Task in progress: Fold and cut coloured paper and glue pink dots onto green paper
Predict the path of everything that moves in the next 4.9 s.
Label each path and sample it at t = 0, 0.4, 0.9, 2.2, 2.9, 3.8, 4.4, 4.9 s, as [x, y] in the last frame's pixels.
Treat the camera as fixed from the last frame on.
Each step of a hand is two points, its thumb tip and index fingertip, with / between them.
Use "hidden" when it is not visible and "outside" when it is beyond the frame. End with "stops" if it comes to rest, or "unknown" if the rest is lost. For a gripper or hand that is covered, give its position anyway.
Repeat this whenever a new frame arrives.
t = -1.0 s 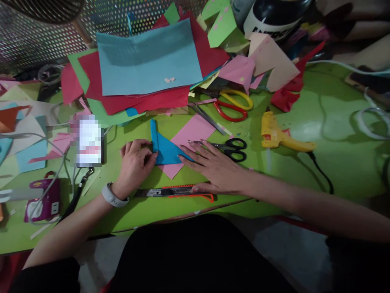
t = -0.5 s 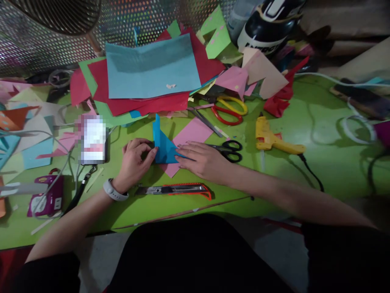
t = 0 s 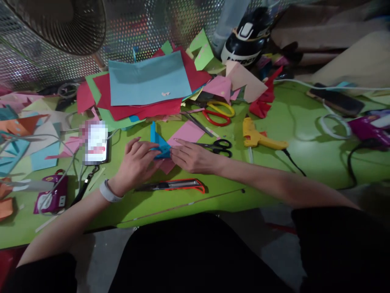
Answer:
bright blue folded paper: [161, 146] [141, 120] [165, 134] [163, 160] [153, 145] [149, 143] [143, 143] [143, 146]
left hand: [161, 159]/[162, 155] [157, 141]/[167, 142] [153, 139]/[157, 143] [140, 147]/[151, 144] [154, 137]/[149, 140] [141, 145]/[143, 145] [132, 143]/[132, 138] [133, 148]/[134, 141]
right hand: [175, 160]/[170, 157] [171, 140]/[164, 138] [186, 125]/[177, 130] [177, 135]/[177, 137] [169, 139]/[176, 143] [184, 140]/[182, 135] [223, 153]/[219, 148] [226, 153]/[222, 149]

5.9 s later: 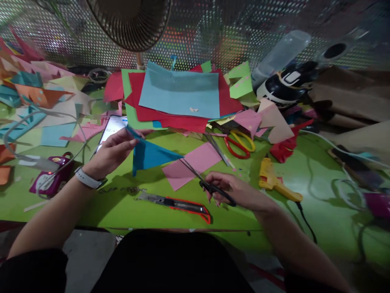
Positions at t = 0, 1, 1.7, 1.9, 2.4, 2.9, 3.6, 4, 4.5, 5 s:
bright blue folded paper: [151, 155] [161, 156] [165, 156] stops
left hand: [138, 143]/[139, 137] [147, 154]/[153, 133] [152, 154]/[157, 133] [152, 154]/[158, 134] [153, 155]/[159, 137] stops

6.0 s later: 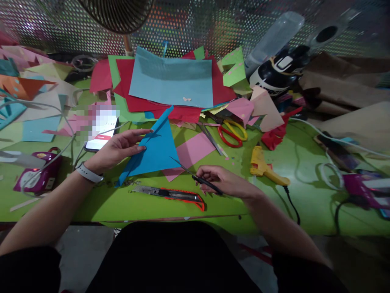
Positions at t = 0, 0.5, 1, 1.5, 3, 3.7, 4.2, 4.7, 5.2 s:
bright blue folded paper: [158, 150] [158, 150] [158, 150] [158, 150] [158, 150] [163, 158] [163, 157] [163, 157] [167, 162]
left hand: [146, 149]/[151, 132] [146, 149]/[151, 132] [146, 149]/[151, 132] [146, 148]/[151, 132] [145, 149]/[152, 132] [151, 157]/[160, 138] [151, 156]/[158, 138] [150, 153]/[155, 138] [153, 158]/[160, 143]

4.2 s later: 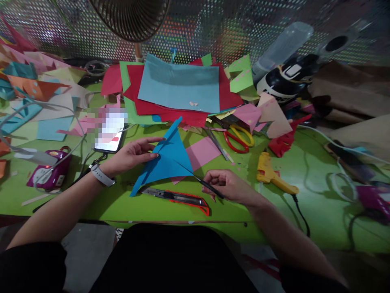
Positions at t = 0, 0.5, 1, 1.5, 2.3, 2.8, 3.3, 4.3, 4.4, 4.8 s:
bright blue folded paper: [170, 159] [170, 159] [174, 164] [175, 165] [176, 168] [176, 169] [175, 169] [167, 163] [170, 167] [180, 172]
black-handled scissors: [199, 180] [201, 180] [200, 182] [198, 184] [196, 185] [196, 185] [195, 185] [208, 155] stops
left hand: [158, 157]/[165, 141] [157, 155]/[162, 140] [160, 160]/[167, 145] [161, 162]/[168, 148] [163, 165]/[171, 151] [163, 166]/[171, 151] [162, 166]/[170, 150] [157, 152]/[162, 139] [162, 155]/[167, 142] [174, 163]/[184, 145]
right hand: [198, 195]/[206, 189] [199, 194]/[208, 189] [197, 197]/[205, 190] [195, 196]/[203, 191] [192, 198]/[204, 192] [192, 198]/[203, 193] [192, 195]/[202, 191] [210, 161]/[210, 154] [210, 164]/[210, 153] [213, 162]/[208, 154]

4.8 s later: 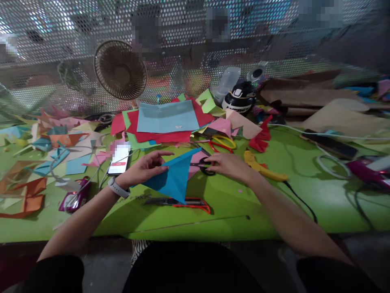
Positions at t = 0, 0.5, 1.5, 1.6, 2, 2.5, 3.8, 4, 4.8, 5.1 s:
bright blue folded paper: [174, 175] [185, 172] [176, 171] [175, 172] [176, 173] [173, 175] [169, 176] stops
left hand: [168, 168]/[174, 155] [173, 171]/[183, 153] [162, 176]/[169, 169] [163, 174]/[169, 165] [166, 169]/[168, 159] [162, 171]/[167, 164] [160, 171]/[166, 169] [160, 171]/[166, 169] [157, 183]/[168, 176] [157, 186]/[169, 177]
right hand: [207, 168]/[202, 163] [194, 163]/[187, 154] [186, 179]/[176, 177] [187, 178]/[175, 174] [185, 165]/[189, 164] [187, 177]/[179, 174] [176, 175]/[176, 170] [175, 174]/[175, 169] stops

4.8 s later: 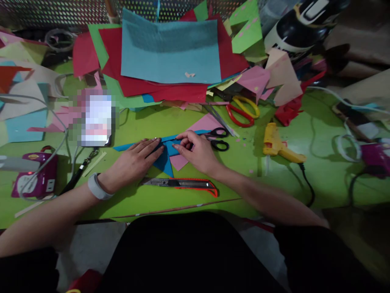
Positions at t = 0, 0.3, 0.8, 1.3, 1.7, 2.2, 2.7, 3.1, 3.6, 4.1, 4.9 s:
bright blue folded paper: [167, 152] [167, 152] [167, 151] [166, 152] [168, 150] [169, 147] [170, 145] [171, 144] [172, 143] [172, 144] [175, 146]
left hand: [150, 159]/[164, 149] [150, 162]/[166, 151] [152, 163]/[167, 152] [152, 161]/[167, 153] [156, 163]/[169, 157] [162, 166]/[172, 155] [163, 166]/[170, 156] [165, 169]/[172, 154] stops
right hand: [173, 146]/[175, 141] [173, 145]/[176, 141] [173, 146]/[175, 141] [173, 146]/[175, 142] [172, 146]/[174, 143] [173, 145]/[174, 140] [175, 177]/[169, 150] [177, 175]/[170, 149] [178, 173]/[170, 149] [178, 170]/[171, 149] [187, 168]/[183, 147]

